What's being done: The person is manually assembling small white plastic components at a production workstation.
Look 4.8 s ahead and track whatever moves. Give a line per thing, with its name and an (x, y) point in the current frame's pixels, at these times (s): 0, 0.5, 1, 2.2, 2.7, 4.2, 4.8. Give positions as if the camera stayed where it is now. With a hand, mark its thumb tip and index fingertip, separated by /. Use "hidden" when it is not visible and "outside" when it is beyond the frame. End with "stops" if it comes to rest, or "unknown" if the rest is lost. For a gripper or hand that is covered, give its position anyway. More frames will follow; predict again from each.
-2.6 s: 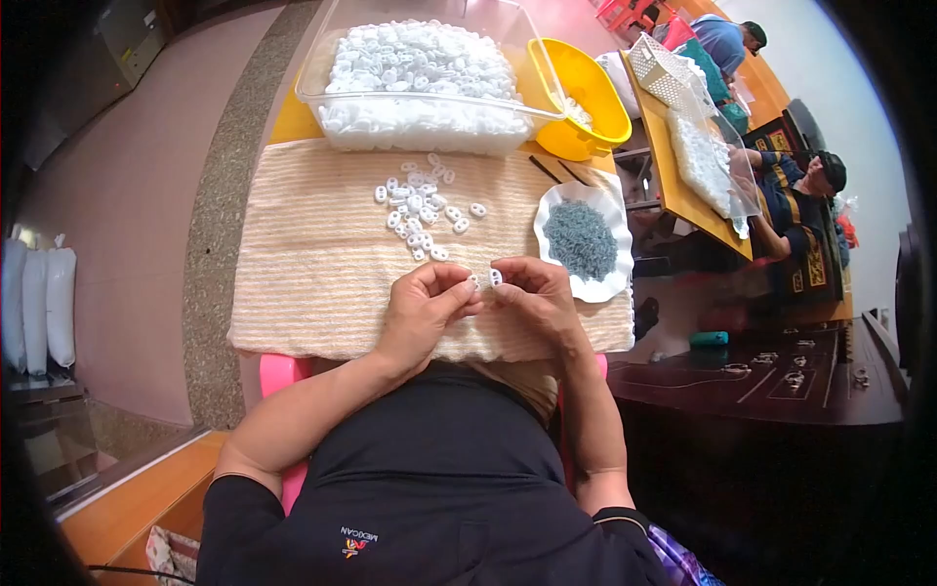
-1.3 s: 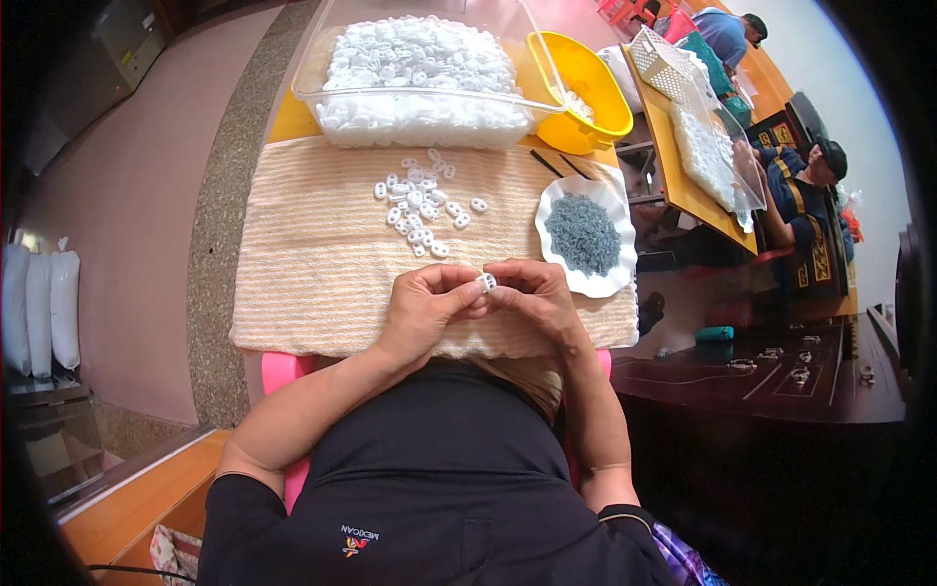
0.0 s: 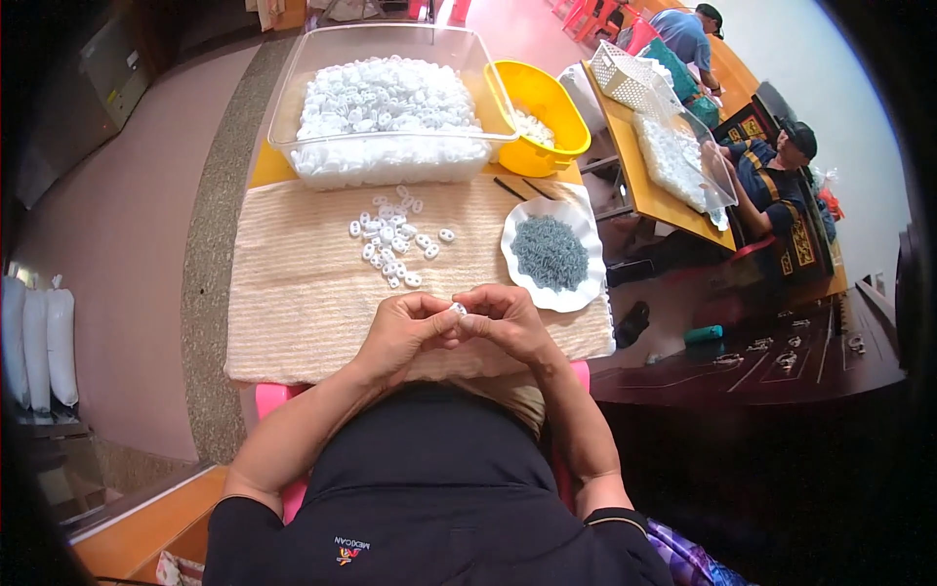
white plastic inner piece: (457, 311) (582, 126) hidden hidden hidden hidden hidden
white two-hole plastic shell: (460, 309) (583, 123) hidden hidden hidden hidden hidden
right hand: (464, 322)/(454, 304) (581, 127)/(591, 119) (434, 245)/(436, 236) (421, 238)/(415, 231) (443, 253)/(441, 240) (393, 260)/(395, 256) (403, 262)/(403, 255)

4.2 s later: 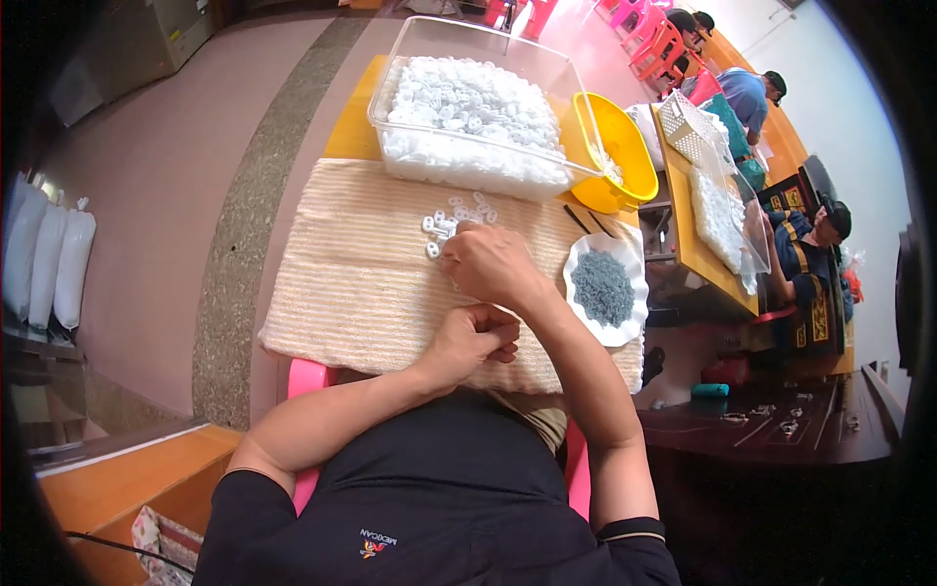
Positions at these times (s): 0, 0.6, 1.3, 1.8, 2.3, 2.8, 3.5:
left hand: (515, 328)/(517, 326) (513, 330)/(516, 327) (504, 320)/(506, 315) (498, 315)/(498, 304) (496, 314)/(495, 310) stops
right hand: (456, 262)/(457, 259) (467, 267)/(468, 260) (516, 313)/(507, 314) (508, 314)/(504, 304) (504, 339)/(509, 313) (565, 340)/(570, 323) (579, 342)/(592, 323)

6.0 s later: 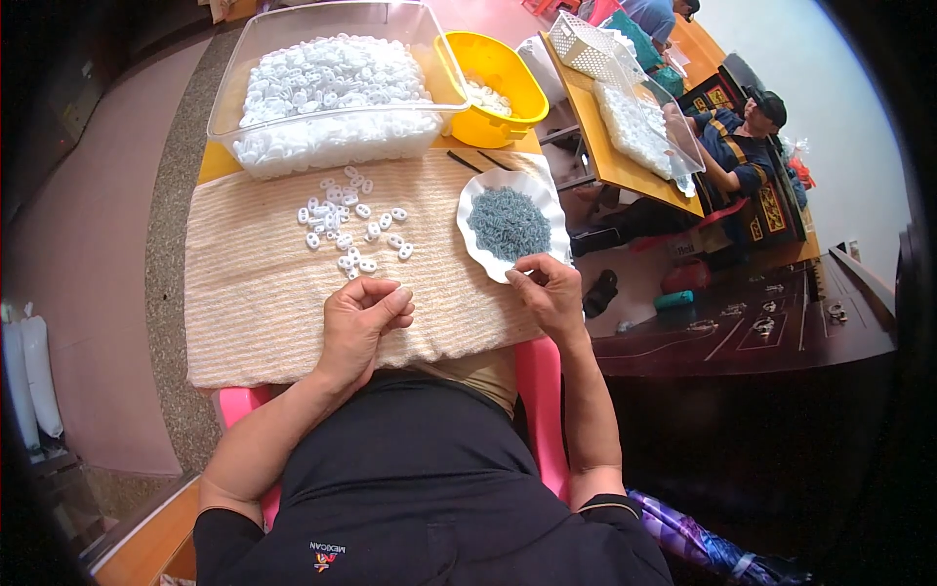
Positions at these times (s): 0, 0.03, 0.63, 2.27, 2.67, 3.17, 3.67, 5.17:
right hand: (511, 277)/(516, 270) (511, 277)/(516, 270) (515, 272)/(511, 263) (427, 292)/(423, 288) (428, 292)/(424, 292) (427, 290)/(425, 290) (424, 291)/(422, 291) (408, 251)/(410, 236)

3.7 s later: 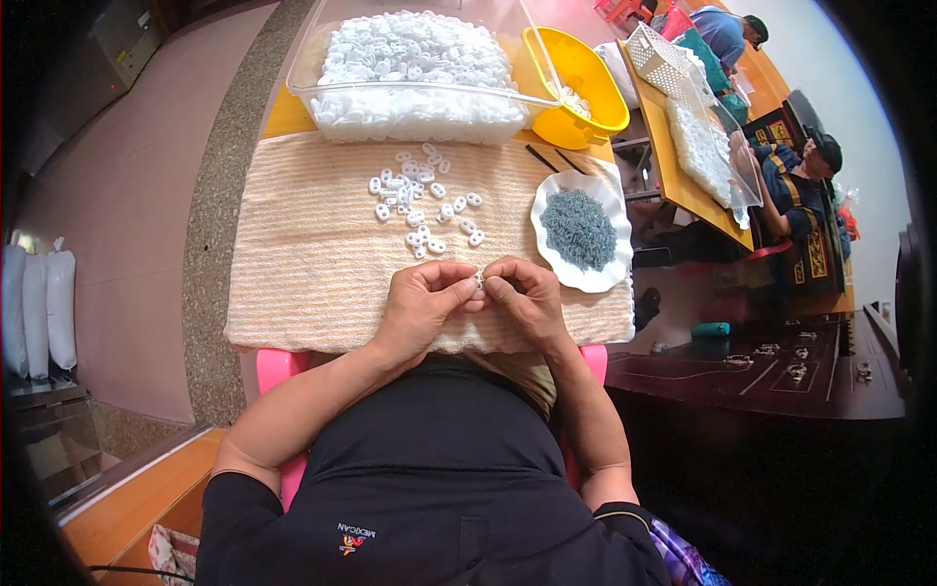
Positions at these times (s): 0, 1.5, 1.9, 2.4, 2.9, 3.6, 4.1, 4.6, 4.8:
white two-hole plastic shell: (477, 237) (476, 233) (481, 232) (487, 235) (494, 238) (495, 250) stops
white two-hole plastic shell: (468, 226) (467, 227) (473, 232) (479, 238) (486, 245) stops
right hand: (489, 281)/(486, 280) (477, 238)/(481, 223) (473, 234)/(477, 229) (479, 236)/(482, 225) (499, 240)/(493, 226) (494, 261)/(492, 241) (499, 253)/(494, 249) (495, 260)/(491, 240) (494, 265)/(490, 244)

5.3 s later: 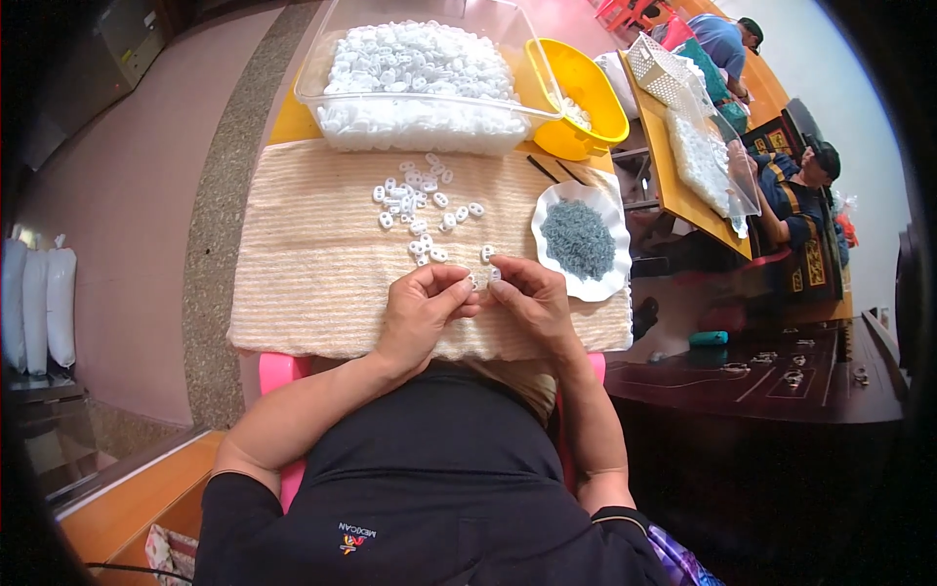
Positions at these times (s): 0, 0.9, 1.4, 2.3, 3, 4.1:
white plastic inner piece: (473, 281) (478, 284) (478, 287) (481, 289) (484, 297) (478, 287)
white two-hole plastic shell: (493, 274) (489, 281) (492, 281) (488, 289) (488, 295) (482, 286)
left hand: (466, 282)/(468, 276) (469, 285)/(472, 280) (469, 286)/(472, 280) (474, 290)/(477, 284) (477, 296)/(479, 297) (473, 287)/(474, 289)
right hand: (496, 284)/(491, 263) (493, 293)/(485, 269) (495, 291)/(486, 268) (490, 298)/(480, 277) (492, 305)/(481, 283) (482, 299)/(472, 272)

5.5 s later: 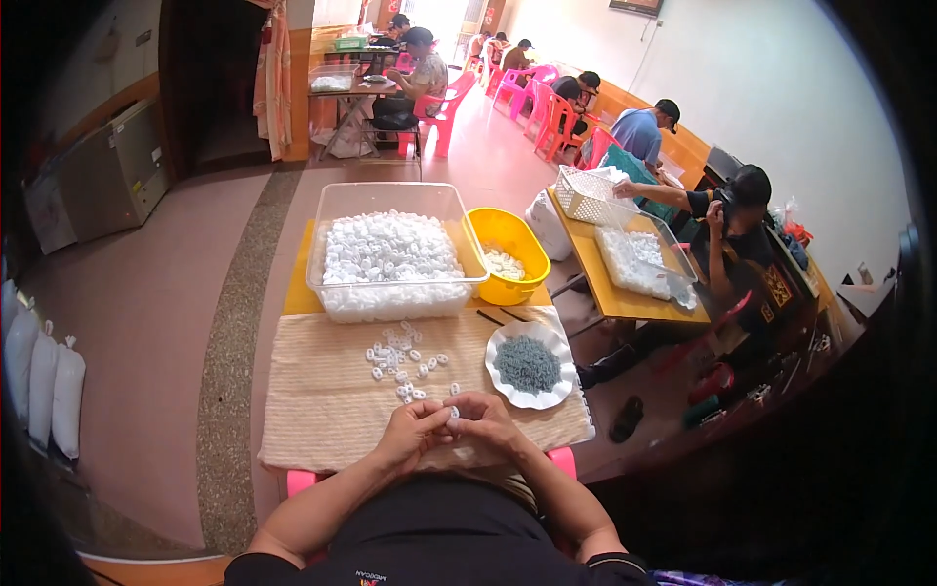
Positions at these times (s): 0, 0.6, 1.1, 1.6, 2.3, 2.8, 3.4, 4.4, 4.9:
right hand: (453, 421)/(444, 405) (453, 418)/(445, 404) (452, 420)/(443, 404) (451, 419)/(443, 404) (452, 418)/(443, 405) (452, 417)/(443, 404) (453, 421)/(444, 407) (536, 263)/(541, 250) (460, 381)/(457, 365)

